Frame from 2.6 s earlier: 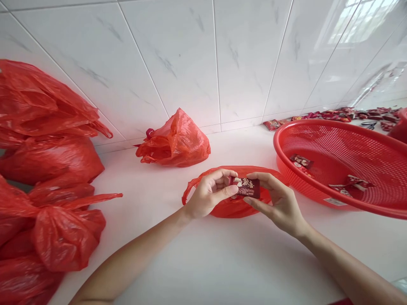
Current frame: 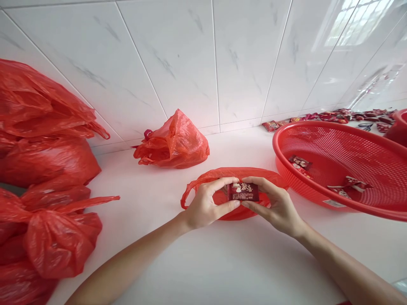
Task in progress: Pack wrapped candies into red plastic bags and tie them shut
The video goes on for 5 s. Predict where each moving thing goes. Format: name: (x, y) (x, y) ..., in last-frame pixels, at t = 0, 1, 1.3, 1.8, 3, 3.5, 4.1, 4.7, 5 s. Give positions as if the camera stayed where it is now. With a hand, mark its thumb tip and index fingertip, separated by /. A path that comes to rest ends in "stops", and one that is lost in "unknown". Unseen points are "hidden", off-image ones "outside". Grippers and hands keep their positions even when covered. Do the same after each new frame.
dark red wrapped candy: (244, 191) (242, 194) (242, 196) (243, 196) (241, 188) (220, 180) (220, 180) (215, 184) hidden
red plastic bag with candies: (233, 197) (233, 197) (233, 197) (233, 197) (233, 197) (233, 193) (231, 184) (229, 190) (214, 198)
left hand: (240, 202)/(240, 181) (240, 204)/(242, 188) (240, 206)/(244, 194) (240, 198)/(245, 193) (236, 190)/(237, 181) (216, 180)/(217, 190) (199, 187)/(209, 170) (176, 156)/(180, 144) (115, 111)/(105, 103)
right hand: (244, 202)/(242, 183) (244, 203)/(244, 190) (245, 204)/(242, 193) (243, 203)/(241, 192) (247, 190)/(241, 190) (248, 186)/(245, 183) (258, 182)/(256, 162) (280, 164)/(275, 167) (294, 112)/(293, 121)

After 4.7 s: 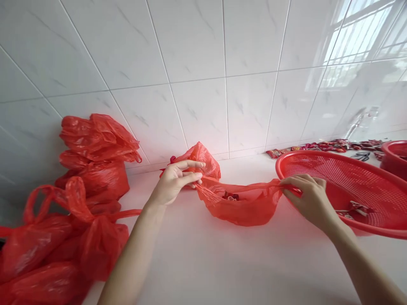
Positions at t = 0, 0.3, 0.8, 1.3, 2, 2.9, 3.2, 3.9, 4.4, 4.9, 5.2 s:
red plastic bag with candies: (240, 203) (233, 199) (226, 210) (212, 183) (220, 210) (231, 195) (231, 192) (220, 191) (226, 185) (204, 174) (219, 184)
left hand: (203, 175)/(204, 167) (184, 150)/(180, 146) (219, 150)/(217, 148) (183, 148)/(177, 137) (219, 162)/(221, 155) (228, 183)/(233, 182) (224, 175)/(226, 178) (229, 164)/(232, 162) (224, 153)/(224, 161) (194, 147)/(190, 152) (205, 147)/(203, 153)
right hand: (281, 185)/(277, 187) (278, 149)/(279, 154) (224, 178)/(221, 156) (243, 149)/(243, 159) (221, 189)/(231, 192) (228, 158)/(221, 163) (233, 156)/(231, 163) (233, 154)/(223, 156) (235, 165)/(226, 163) (239, 177)/(231, 181) (243, 154)/(240, 165)

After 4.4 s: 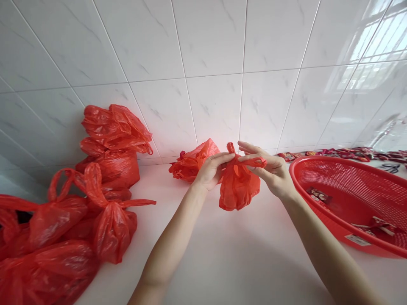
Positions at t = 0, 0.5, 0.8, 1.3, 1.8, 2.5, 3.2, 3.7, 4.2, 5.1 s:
red plastic bag with candies: (238, 185) (215, 171) (231, 183) (240, 192) (235, 188) (235, 199) hidden hidden outside outside
dark pink ribbon: (182, 154) (182, 154) (182, 154) (182, 154) (182, 154) (182, 154) (182, 154) (182, 154) (182, 154) (176, 160)
left hand: (237, 152)/(237, 160) (206, 143)/(201, 148) (218, 144)/(215, 150) (250, 165)/(246, 166) (247, 157)/(242, 166) (232, 150)/(230, 145) unknown
right hand: (249, 165)/(240, 162) (253, 178)/(243, 181) (258, 154)/(254, 166) (244, 162)/(242, 161) (243, 169)/(238, 146) (229, 180)/(238, 191) (275, 169)/(263, 162) (278, 191)/(267, 184) (253, 229)/(249, 232) (251, 232)/(248, 240)

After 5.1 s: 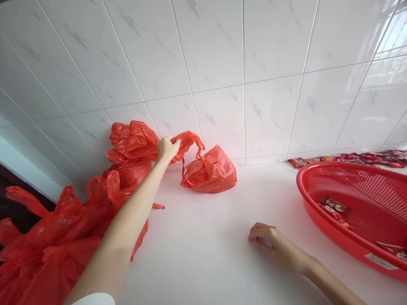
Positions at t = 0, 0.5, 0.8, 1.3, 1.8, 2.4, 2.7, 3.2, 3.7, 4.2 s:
empty red plastic bag: (186, 144) (223, 176) (259, 208) (258, 199) (281, 199) (279, 210) (280, 208) (276, 212) (272, 231) (270, 234)
dark pink ribbon: (183, 167) (195, 185) (203, 198) (203, 198) (234, 218) (228, 224) (200, 199) (189, 189) stops
right hand: (255, 242)/(252, 250) (257, 219)/(250, 216) (280, 203)/(270, 199) (287, 200)/(283, 199) (303, 197)/(316, 209) (293, 205)/(304, 215) (294, 204)/(302, 213) (288, 210)/(294, 218) (281, 221)/(291, 226) (289, 216)/(299, 222)

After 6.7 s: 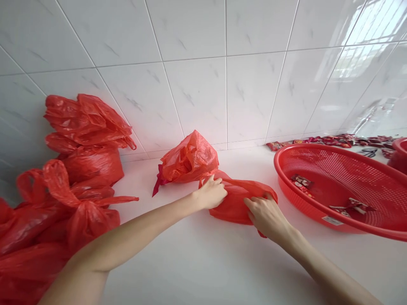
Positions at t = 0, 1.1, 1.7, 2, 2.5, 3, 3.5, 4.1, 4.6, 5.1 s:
empty red plastic bag: (240, 201) (236, 207) (236, 203) (229, 204) (231, 211) (231, 209) (233, 209) (237, 207) (236, 205) (239, 208)
left hand: (218, 195)/(216, 202) (212, 217)/(211, 212) (211, 214)/(212, 204) (194, 215)/(205, 210) (201, 216)/(203, 213) (212, 218)/(211, 214) (214, 215)/(219, 210) (218, 218)/(220, 209) (222, 220)/(225, 197) (227, 218)/(229, 202)
right hand: (259, 208)/(253, 213) (253, 215)/(256, 208) (264, 205)/(257, 204) (268, 192)/(257, 190) (257, 219)/(259, 220) (248, 216)/(242, 208) (250, 220)/(242, 201) (256, 219)/(249, 198) (250, 219)/(243, 197) (251, 221)/(246, 197)

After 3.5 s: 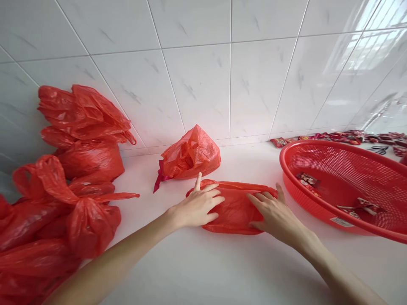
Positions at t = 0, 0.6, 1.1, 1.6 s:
left hand: (216, 213)/(221, 208) (220, 216)/(222, 207) (225, 218)/(227, 195) (229, 216)/(232, 200)

